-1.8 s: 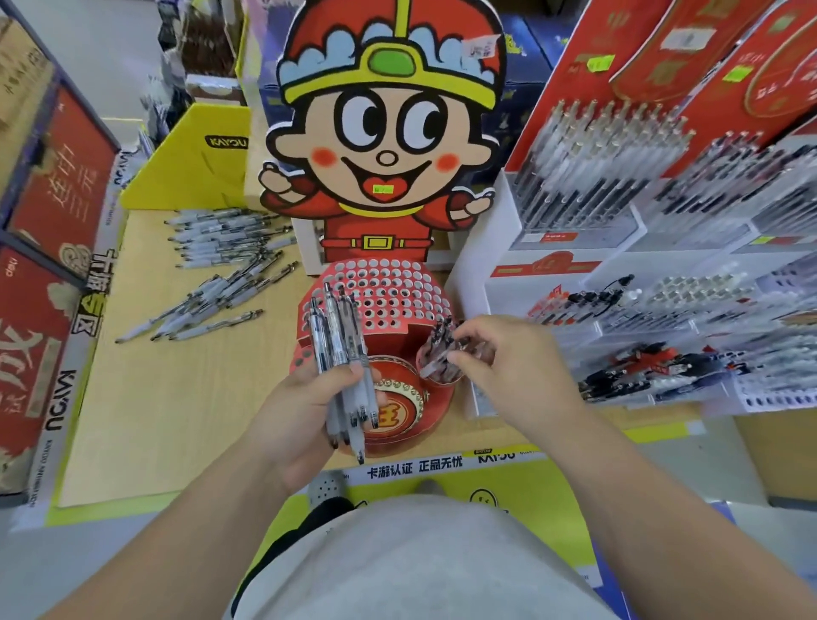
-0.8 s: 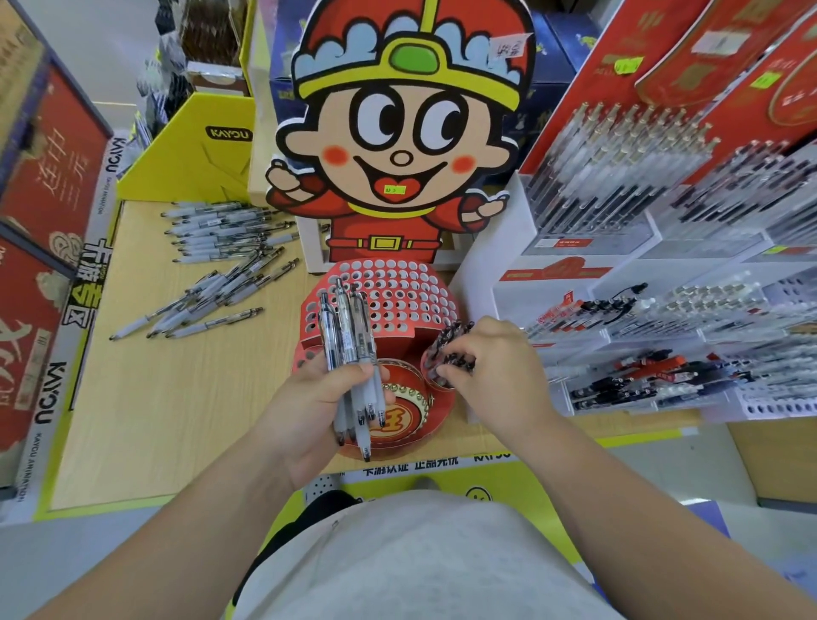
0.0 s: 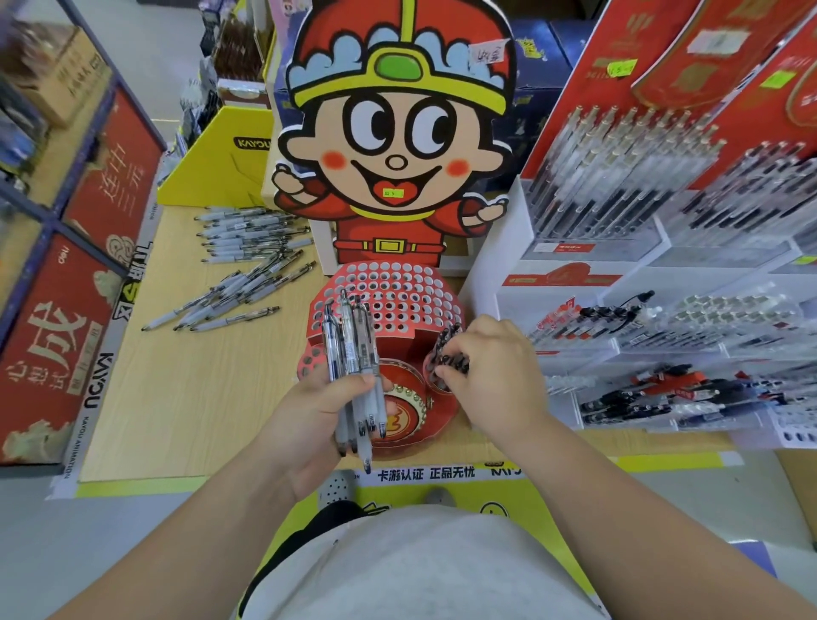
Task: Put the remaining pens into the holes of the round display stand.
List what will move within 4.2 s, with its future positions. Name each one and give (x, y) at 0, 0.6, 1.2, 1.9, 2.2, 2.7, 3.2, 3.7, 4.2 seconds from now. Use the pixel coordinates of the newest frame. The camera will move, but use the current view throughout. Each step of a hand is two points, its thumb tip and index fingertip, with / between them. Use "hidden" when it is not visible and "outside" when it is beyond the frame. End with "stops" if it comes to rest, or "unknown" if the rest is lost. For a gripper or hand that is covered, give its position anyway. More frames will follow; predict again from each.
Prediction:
bunch of grey gel pens: (354, 373) (328, 378) (231, 349) (211, 340) (192, 346) (183, 350) (165, 356) (160, 356) (168, 355)
grey gel pen: hidden (358, 368) (274, 368) (317, 323) (301, 323) (294, 329) (291, 334) (300, 338) (302, 339)
left hand: (375, 375)/(382, 359) (350, 405)/(358, 399) (255, 370)/(245, 377) (234, 355)/(235, 343) (217, 357)/(223, 347) (200, 360)/(214, 350) (183, 365)/(199, 355) (176, 367)/(194, 357) (187, 368)/(201, 359)
right hand: (437, 368)/(445, 356) (375, 326)/(379, 322) (312, 323)/(314, 326) (334, 315)/(332, 299) (310, 311)/(307, 297) (302, 321)/(293, 307) (300, 330)/(294, 318) (309, 331)/(307, 319) (302, 336)/(301, 321)

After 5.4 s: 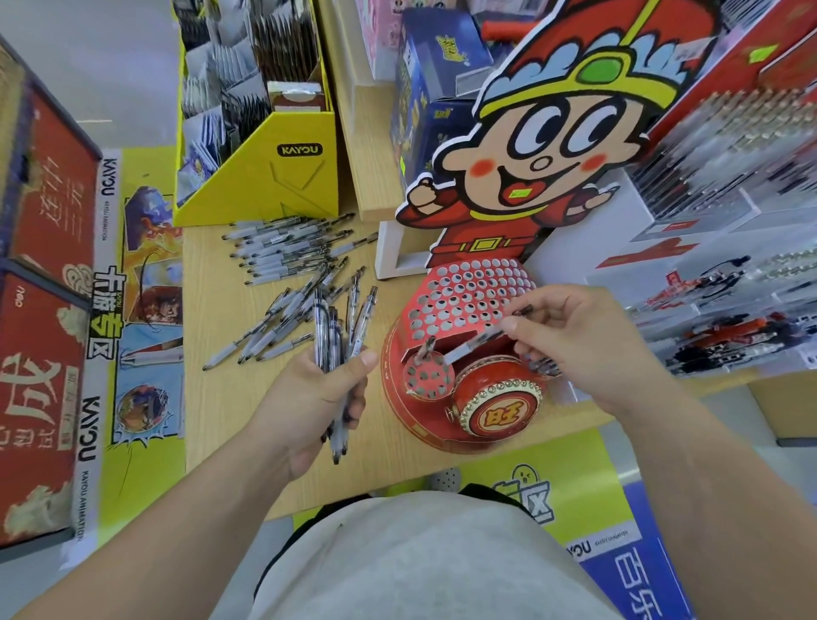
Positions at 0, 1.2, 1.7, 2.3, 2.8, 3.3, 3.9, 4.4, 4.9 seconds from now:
bunch of grey gel pens: (337, 364) (351, 370) (393, 370) (375, 365) (357, 363) (359, 369) (371, 382) (377, 380) (353, 382)
grey gel pen: (485, 336) (435, 344) hidden hidden hidden hidden hidden hidden hidden
grey gel pen: hidden hidden (426, 362) (446, 362) (466, 335) (451, 344) hidden hidden hidden
grey gel pen: hidden hidden hidden hidden hidden hidden (409, 355) (433, 362) (494, 337)
left hand: (377, 351)/(359, 363) (395, 376)/(372, 372) (438, 401)/(420, 386) (398, 348)/(402, 366) (375, 340)/(387, 347) (379, 349)/(384, 358) (402, 369)/(395, 385) (408, 382)/(409, 385) (382, 360)/(382, 370)
right hand: (504, 322)/(504, 313) (436, 346)/(432, 332) (437, 340)/(444, 348) (483, 332)/(480, 327) (490, 329)/(484, 310) (458, 345)/(452, 325) (455, 321)/(447, 303) (455, 332)/(448, 327) (529, 319)/(533, 306)

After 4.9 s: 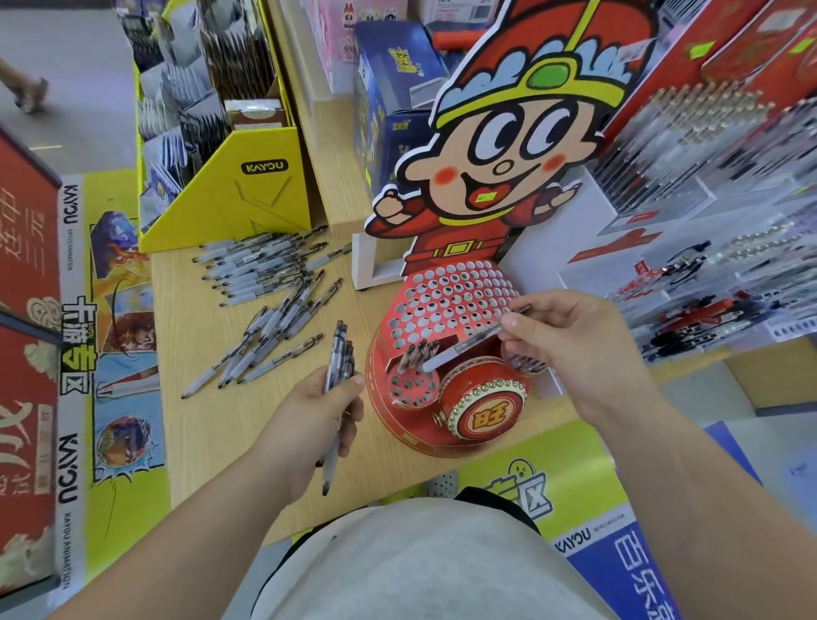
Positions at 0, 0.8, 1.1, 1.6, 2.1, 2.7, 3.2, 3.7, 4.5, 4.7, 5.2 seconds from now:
bunch of grey gel pens: (336, 399) (336, 400) (327, 411) (319, 425) (388, 417) (448, 412) (410, 391) (324, 378) (340, 403) stops
grey gel pen: (472, 341) (441, 358) (437, 363) (439, 363) hidden hidden hidden hidden hidden hidden hidden
grey gel pen: hidden hidden hidden hidden hidden (475, 409) (450, 380) (441, 371) stops
left hand: (363, 373)/(365, 383) (358, 381)/(368, 377) (349, 390)/(357, 381) (340, 401)/(352, 394) (416, 399)/(417, 397) (466, 401)/(472, 399) (430, 377)/(439, 378) (338, 374)/(350, 371) (353, 389)/(365, 387) stops
right hand: (505, 320)/(508, 307) (447, 355)/(442, 336) (443, 367)/(437, 349) (444, 365)/(442, 346) (445, 368)/(449, 337) (488, 377)/(484, 360) (465, 361)/(464, 358) (469, 361)/(476, 348) (458, 358)/(451, 337) (459, 362)/(452, 341) (452, 364)/(445, 344)

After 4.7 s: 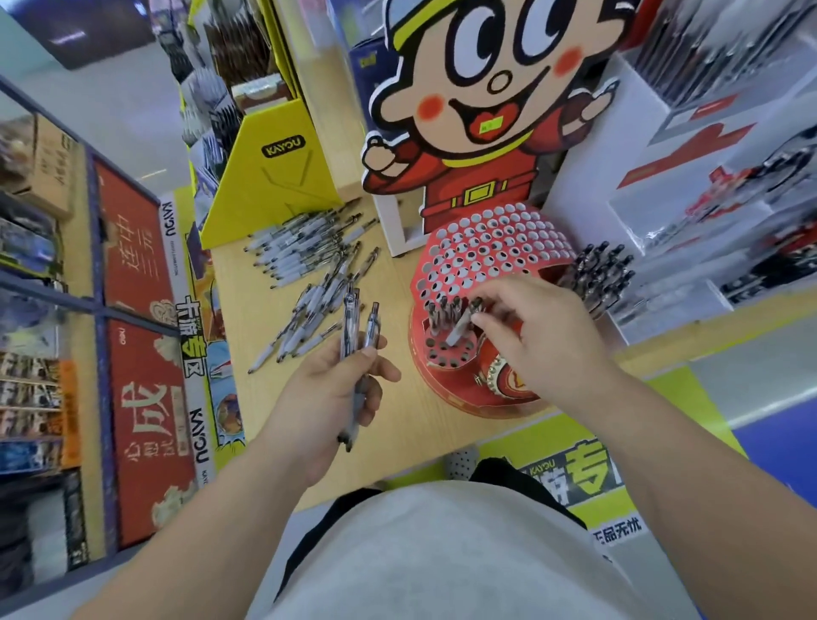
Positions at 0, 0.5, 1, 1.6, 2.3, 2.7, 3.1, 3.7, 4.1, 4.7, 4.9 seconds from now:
bunch of grey gel pens: (355, 364) (356, 368) (365, 366) (398, 367) (346, 357) (331, 365) (344, 364) (395, 355) (415, 347) hidden hidden
grey gel pen: hidden hidden hidden (426, 353) (457, 314) (441, 331) (443, 333) hidden hidden hidden hidden
grey gel pen: hidden hidden hidden hidden hidden hidden hidden (412, 343) (440, 347) (422, 302) (425, 316)
left hand: (368, 348)/(384, 345) (369, 350)/(385, 346) (377, 350)/(392, 344) (426, 357)/(441, 355) (363, 359)/(378, 364) (345, 365)/(363, 367) (357, 367)/(376, 369) (405, 367)/(433, 376) (424, 361)/(446, 369) (344, 356)/(371, 357) (335, 364)/(360, 364)
right hand: (479, 316)/(470, 295) (474, 319)/(464, 299) (462, 334)/(458, 314) (445, 332)/(433, 321) (470, 298)/(469, 287) (444, 332)/(439, 317) (447, 340)/(443, 317) (421, 333)/(423, 321) (445, 337)/(441, 327) (451, 284)/(437, 263) (436, 311)/(425, 291)

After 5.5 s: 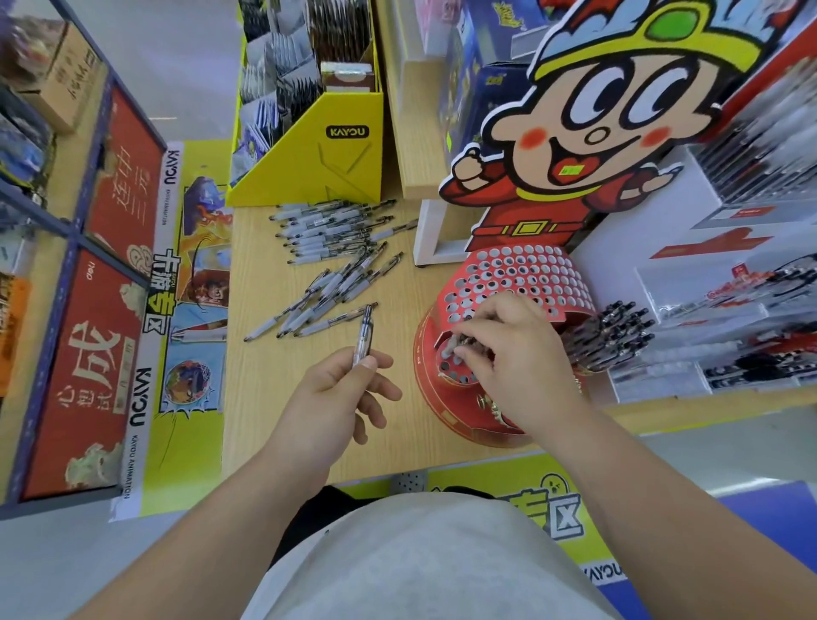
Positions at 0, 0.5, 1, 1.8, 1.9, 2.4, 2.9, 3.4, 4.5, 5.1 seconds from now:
grey gel pen: (361, 350) (398, 351) (520, 365) (510, 358) (504, 359) (497, 351) hidden hidden hidden hidden
bunch of grey gel pens: (325, 295) (325, 295) (325, 295) (325, 295) (325, 295) (325, 295) (325, 295) (322, 291) (322, 307) (320, 325)
left hand: (366, 361)/(389, 366) (393, 355)/(416, 368) (512, 370)/(522, 403) (460, 375)/(445, 343) (458, 374)/(446, 344) (458, 375)/(438, 342) (294, 337)/(283, 312) (268, 329)/(276, 303) (300, 294)/(301, 286) (329, 304)/(329, 286)
right hand: (463, 349)/(460, 331) (451, 348)/(462, 313) (534, 367)/(528, 366) (520, 356)/(521, 343) (509, 360)/(511, 346) (494, 362)/(501, 349) (382, 294)/(397, 277) (324, 276)/(351, 259) (315, 309)/(351, 288) (321, 325)/(354, 303)

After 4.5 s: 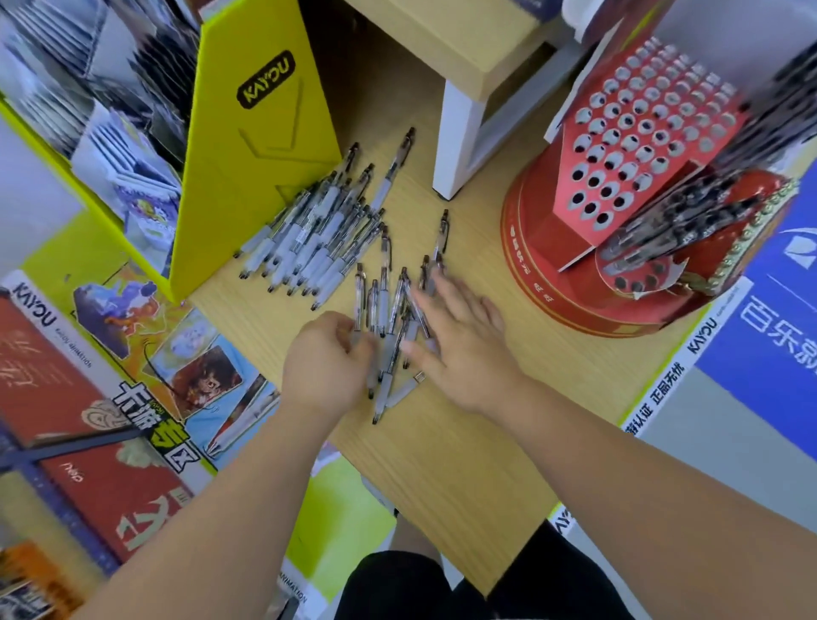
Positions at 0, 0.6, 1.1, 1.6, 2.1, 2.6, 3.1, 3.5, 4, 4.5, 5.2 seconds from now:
bunch of grey gel pens: (398, 326) (409, 346) (423, 356) (430, 356) (433, 356) (430, 341) (420, 348) (422, 351) (417, 356) (402, 366) (359, 349)
pair of grey gel pens: hidden hidden hidden hidden hidden hidden hidden hidden (445, 301) (444, 297) (440, 379)
left hand: (364, 333)/(351, 322) (400, 317)/(377, 297) (399, 376)/(371, 347) (399, 401)/(389, 368) (417, 335)/(405, 332) (440, 342)/(419, 343) (433, 348)/(429, 352) (434, 354)/(441, 353) (430, 364)/(426, 360) (418, 377)/(415, 364) (377, 331)/(367, 332)
right hand: (404, 336)/(414, 281) (421, 347)/(426, 293) (450, 377)/(480, 360) (495, 377)/(518, 365) (450, 384)/(466, 380) (444, 363)/(444, 343) (438, 367)/(431, 344) (435, 359)/(437, 355) (448, 294)/(448, 310) (426, 276)/(433, 295) (419, 359)/(414, 372)

